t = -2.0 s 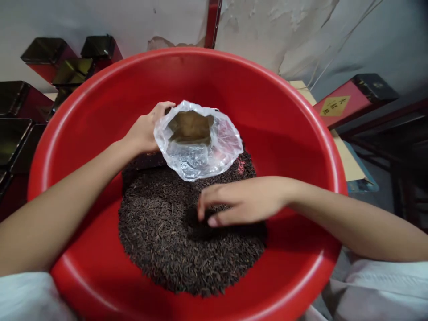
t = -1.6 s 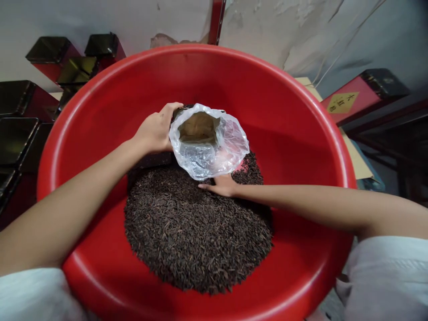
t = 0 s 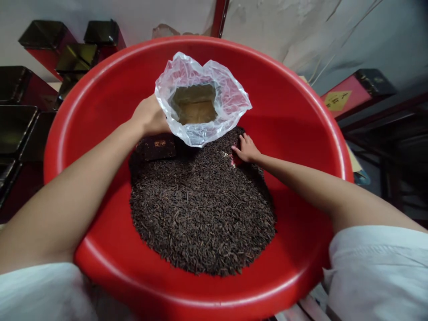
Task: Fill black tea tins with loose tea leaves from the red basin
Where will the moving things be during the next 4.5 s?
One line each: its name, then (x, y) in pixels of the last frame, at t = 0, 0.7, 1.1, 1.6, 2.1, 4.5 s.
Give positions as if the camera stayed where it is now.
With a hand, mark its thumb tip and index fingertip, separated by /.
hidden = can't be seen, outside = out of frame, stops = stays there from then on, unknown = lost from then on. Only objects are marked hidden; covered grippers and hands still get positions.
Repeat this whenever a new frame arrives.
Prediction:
black tea tin lined with a clear plastic bag: (193, 107) (203, 111) (203, 116) (202, 119) (205, 131) (209, 129)
left hand: (184, 127)/(180, 96) (188, 131)/(188, 93) (188, 128)/(186, 96) (188, 134)/(186, 96) (189, 139)/(194, 104) (191, 143)/(197, 103)

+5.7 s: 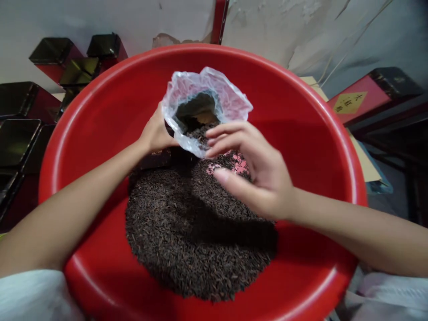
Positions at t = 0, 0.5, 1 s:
black tea tin lined with a clear plastic bag: hidden (195, 111) (213, 158)
right hand: (212, 174)/(204, 164) (191, 197)/(201, 175) unknown

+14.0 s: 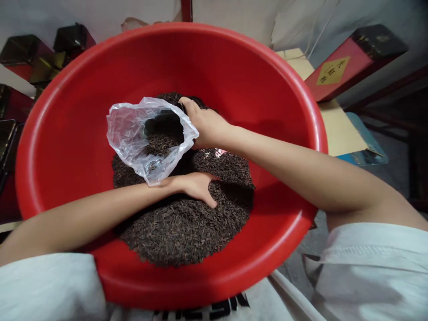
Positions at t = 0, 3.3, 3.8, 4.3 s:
left hand: (216, 208)/(222, 189) (186, 136)/(190, 115) (187, 236)/(201, 179) (201, 213)/(204, 188)

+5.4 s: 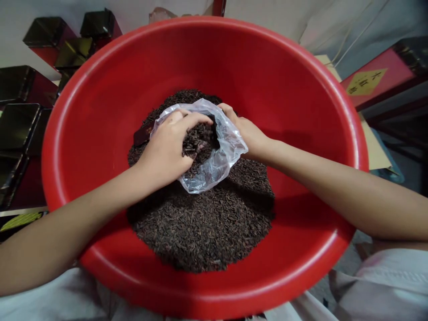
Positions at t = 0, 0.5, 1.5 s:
left hand: (205, 145)/(210, 127) (207, 153)/(205, 146) (209, 152)/(218, 149)

